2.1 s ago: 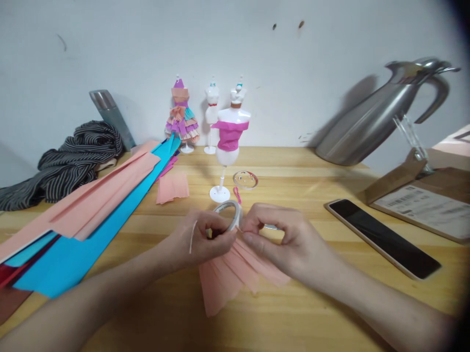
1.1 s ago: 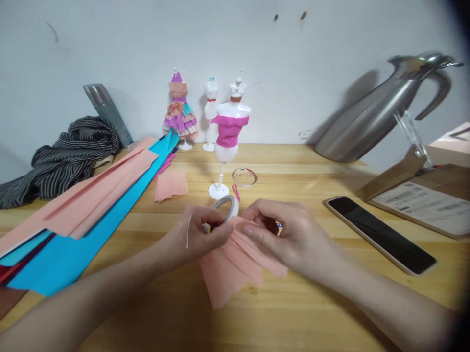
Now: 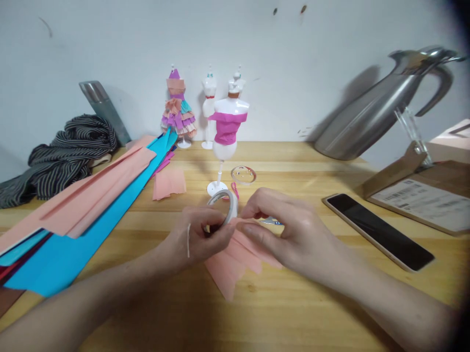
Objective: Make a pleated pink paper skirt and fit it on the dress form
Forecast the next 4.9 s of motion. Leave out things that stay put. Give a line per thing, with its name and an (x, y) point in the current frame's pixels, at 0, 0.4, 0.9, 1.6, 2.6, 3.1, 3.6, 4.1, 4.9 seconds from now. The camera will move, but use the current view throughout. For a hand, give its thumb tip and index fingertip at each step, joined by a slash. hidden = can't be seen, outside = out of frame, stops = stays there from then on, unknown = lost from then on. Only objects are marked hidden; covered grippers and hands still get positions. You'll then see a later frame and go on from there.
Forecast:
white tape roll: (222, 207) (222, 209) (224, 209) (225, 210) (226, 212) (223, 213) (231, 238) (237, 226) (244, 194)
pleated pink paper skirt: (236, 254) (234, 261) (237, 261) (236, 262) (237, 264) (233, 265) (234, 303) (250, 270) (238, 232)
left hand: (231, 224)/(211, 241) (231, 229)/(213, 245) (235, 229)/(223, 246) (231, 230)/(224, 245) (235, 233)/(215, 249) (230, 233)/(213, 246) (234, 250)/(200, 248) (211, 184)/(216, 210) (219, 198)/(214, 211)
right hand: (245, 221)/(247, 229) (245, 229)/(251, 243) (239, 227)/(250, 239) (240, 233)/(258, 250) (241, 227)/(252, 240) (232, 232)/(253, 234) (235, 232)/(230, 239) (256, 200)/(245, 223) (268, 192)/(251, 207)

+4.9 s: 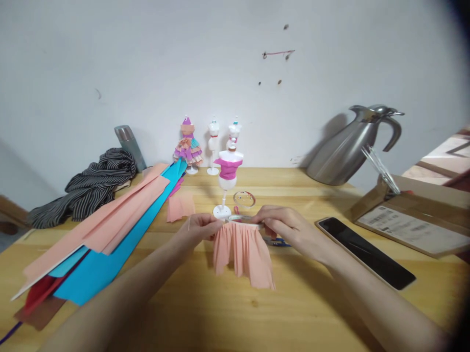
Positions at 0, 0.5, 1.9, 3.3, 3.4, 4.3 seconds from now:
white tape roll: (246, 219) (241, 220) (244, 236) (242, 238) (242, 238) (266, 183)
pleated pink paper skirt: (242, 250) (235, 251) (231, 266) (229, 270) (230, 269) (235, 213)
left hand: (227, 222)/(223, 232) (223, 228)/(215, 233) (219, 244)/(213, 244) (216, 242)/(212, 243) (216, 241)/(212, 242) (223, 203)/(220, 206)
right hand: (263, 218)/(252, 230) (264, 227)/(240, 225) (256, 240)/(234, 240) (254, 243)/(240, 251) (253, 243)/(237, 250) (270, 196)/(257, 195)

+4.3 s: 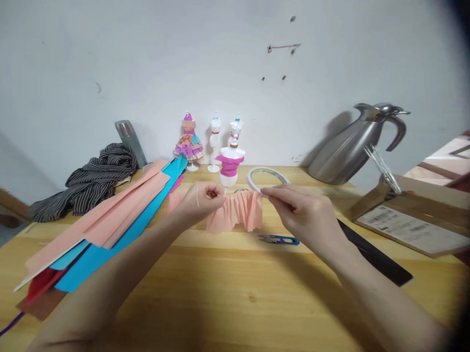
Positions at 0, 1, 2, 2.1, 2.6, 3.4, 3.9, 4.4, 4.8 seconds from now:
white tape roll: (267, 181) (255, 159) (253, 161) (254, 162) (255, 164) (258, 186) (236, 239) (234, 245) (230, 248)
pleated pink paper skirt: (235, 210) (230, 186) (228, 188) (229, 189) (232, 190) (236, 214) (220, 286) (220, 296) (222, 300)
left hand: (224, 200)/(221, 203) (217, 173)/(217, 177) (218, 174)/(217, 178) (217, 174)/(217, 177) (223, 177)/(212, 177) (237, 210)/(229, 217) (206, 259)/(196, 265) (202, 253)/(192, 267) (203, 256)/(198, 270)
right hand: (271, 194)/(258, 193) (251, 168)/(243, 167) (250, 170)/(241, 171) (251, 170)/(242, 171) (255, 174)/(245, 174) (264, 194)/(255, 193) (243, 251)/(233, 252) (248, 263)/(235, 261) (250, 266)/(234, 257)

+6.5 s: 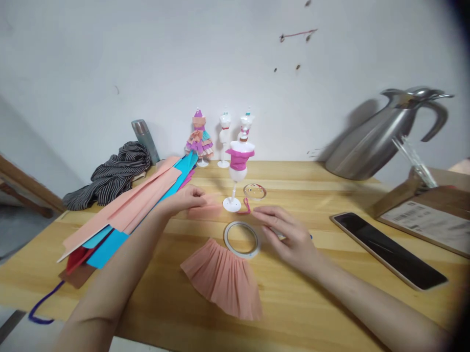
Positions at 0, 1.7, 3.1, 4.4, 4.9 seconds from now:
small pink crepe paper sheet: (205, 206) (263, 208) (283, 241) (276, 246) (275, 246)
left hand: (206, 202)/(198, 207) (251, 219)/(247, 219) (250, 223)/(239, 221) (290, 298)/(289, 262) (280, 293)/(279, 270)
right hand: (264, 224)/(248, 213) (319, 176)/(286, 203) (299, 229)/(306, 230) (270, 225)/(269, 229) (271, 212)/(272, 216)

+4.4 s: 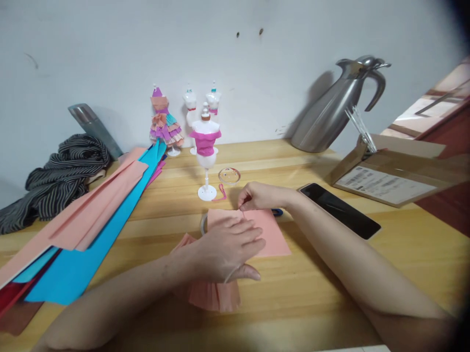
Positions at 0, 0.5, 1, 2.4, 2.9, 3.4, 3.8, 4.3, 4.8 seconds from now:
white tape roll: (205, 226) (205, 226) (205, 226) (211, 226) (207, 223) (207, 217) (208, 212) (206, 205) (206, 204)
pleated pink paper skirt: (208, 286) (208, 286) (208, 286) (208, 286) (188, 276) (178, 272) (168, 267) (165, 258) (161, 258)
small pink crepe paper sheet: (250, 233) (248, 233) (249, 232) (252, 240) (251, 239) (258, 237) (263, 238) (255, 235) (249, 240)
left hand: (264, 282)/(263, 245) (255, 278)/(255, 254) (255, 279)/(253, 256) (198, 219)/(203, 223) (192, 223)/(197, 229) unknown
right hand: (244, 210)/(243, 214) (244, 197)/(245, 201) (240, 207)/(244, 208) (249, 214)/(245, 218) (250, 217)/(251, 216) (262, 215)/(258, 218) (253, 209)/(252, 211) (227, 212)/(232, 213) (218, 210)/(226, 212)

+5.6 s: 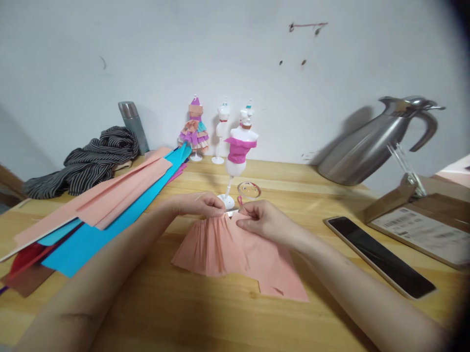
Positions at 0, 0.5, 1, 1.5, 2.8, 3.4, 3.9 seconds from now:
white tape roll: (231, 211) (232, 214) (231, 215) (237, 203) (233, 195) (241, 205) (241, 206)
pleated pink paper skirt: (211, 244) (210, 246) (212, 248) (220, 241) (220, 238) (222, 245) (220, 245)
small pink crepe paper sheet: (270, 262) (267, 262) (276, 271) (282, 267) (264, 254) (278, 260) (272, 260)
left hand: (226, 217)/(218, 223) (224, 221)/(221, 225) (223, 221)/(214, 224) (229, 213)/(221, 220) (232, 208)/(220, 210) (238, 215)/(224, 224) (238, 219)/(219, 222)
right hand: (238, 223)/(252, 223) (237, 226)/(253, 225) (237, 224)/(244, 231) (244, 219)/(253, 231) (240, 212)/(255, 222) (254, 213)/(267, 224) (252, 214)/(262, 227)

